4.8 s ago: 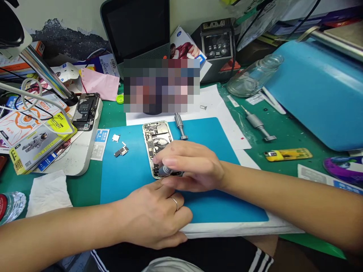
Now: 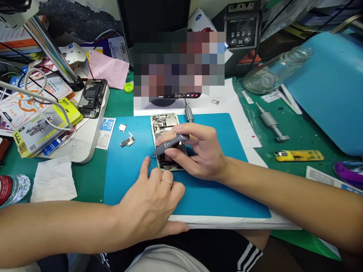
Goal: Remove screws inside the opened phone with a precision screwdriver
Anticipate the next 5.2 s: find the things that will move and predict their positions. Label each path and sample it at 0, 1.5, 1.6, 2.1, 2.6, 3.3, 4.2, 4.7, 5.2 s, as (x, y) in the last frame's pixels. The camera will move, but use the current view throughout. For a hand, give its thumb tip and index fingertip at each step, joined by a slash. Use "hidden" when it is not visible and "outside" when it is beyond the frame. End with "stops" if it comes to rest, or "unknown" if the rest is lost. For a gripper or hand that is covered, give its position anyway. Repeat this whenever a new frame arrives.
silver precision screwdriver with T-shaped cap: (171, 144) hidden (210, 100) hidden hidden hidden (196, 116) stops
dark gray ribbed screwdriver with round cap: (189, 113) (189, 113) (189, 113) (189, 113) (191, 119) (189, 119) (226, 113) (197, 145) (192, 150)
left hand: (188, 229)/(169, 194) (189, 223)/(176, 204) (189, 223)/(176, 204) (189, 223)/(176, 204) (189, 225)/(176, 203) (188, 225)/(177, 204) stops

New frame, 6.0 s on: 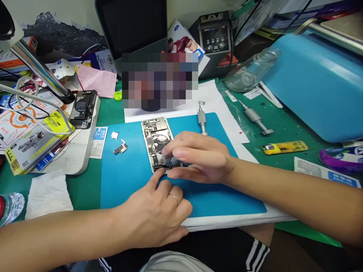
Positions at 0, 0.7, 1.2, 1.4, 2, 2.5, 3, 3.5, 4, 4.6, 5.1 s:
dark gray ribbed screwdriver with round cap: (175, 162) (173, 159) (172, 159) (172, 157) (173, 156) (180, 150) (172, 154) (169, 156) (175, 150) (164, 160) (162, 163)
left hand: (188, 229)/(175, 208) (188, 229)/(175, 207) (186, 228)/(174, 207) (186, 228)/(174, 207) (187, 228)/(175, 206) (187, 227)/(176, 207) (187, 227)/(175, 206) (186, 229)/(168, 203) stops
right hand: (171, 168)/(170, 160) (170, 168)/(167, 158) (174, 162)/(167, 152) (169, 164)/(167, 149) (170, 163)/(169, 145) (174, 158)/(181, 136) (166, 161)/(167, 150) (164, 164)/(164, 154) (170, 159)/(173, 145) (166, 166)/(168, 151) (166, 168)/(168, 155)

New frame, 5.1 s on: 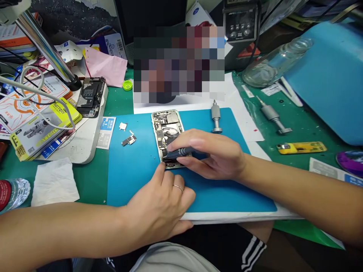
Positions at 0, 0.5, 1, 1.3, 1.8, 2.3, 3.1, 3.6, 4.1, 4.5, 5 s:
dark gray ribbed screwdriver with round cap: (180, 153) (177, 154) (176, 151) (175, 153) (175, 152) (175, 151) (177, 149) (177, 150) (178, 146) (178, 147) (184, 143)
right hand: (179, 160)/(194, 142) (177, 161)/(186, 146) (177, 157)/(177, 143) (172, 161)/(170, 146) (179, 157)/(173, 146) (171, 161)/(180, 137) (175, 155)/(181, 128) (170, 159)/(186, 135) (174, 157)/(188, 130) (176, 157)/(188, 131) (171, 154)/(195, 127)

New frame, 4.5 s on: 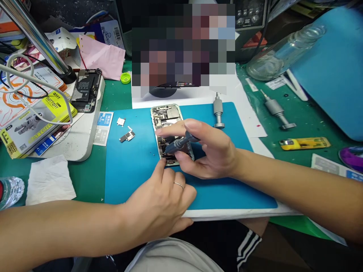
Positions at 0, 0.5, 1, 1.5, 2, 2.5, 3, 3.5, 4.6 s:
silver precision screwdriver with T-shaped cap: (218, 110) (218, 110) (218, 110) (218, 110) (218, 110) (218, 110) (218, 110) hidden (204, 114)
dark gray ribbed screwdriver with round cap: hidden hidden hidden (175, 147) hidden hidden (204, 122) (196, 124) (186, 115)
right hand: (176, 153)/(191, 125) (170, 151)/(199, 121) (174, 154)/(201, 121) (170, 158)/(182, 132) (172, 158)/(190, 126) (194, 126)/(200, 114) (207, 113)/(192, 116) (198, 119)/(186, 119) (196, 117)/(188, 113)

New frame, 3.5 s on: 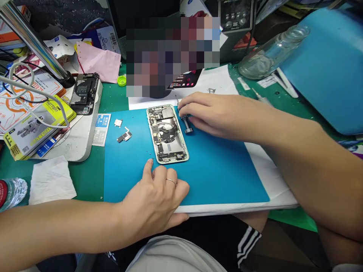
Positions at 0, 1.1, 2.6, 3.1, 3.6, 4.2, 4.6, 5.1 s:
silver precision screwdriver with T-shaped cap: hidden (192, 114) hidden (176, 151) (173, 135) (170, 135) (172, 136) (177, 129)
dark gray ribbed screwdriver with round cap: (186, 123) (176, 111) stops
right hand: (191, 119)/(180, 119) (190, 117)/(182, 113) (184, 156)/(177, 155) (169, 159)/(164, 153) (171, 147)/(165, 139) (171, 146)/(165, 138) (169, 147)/(166, 140) (173, 137)/(178, 137)

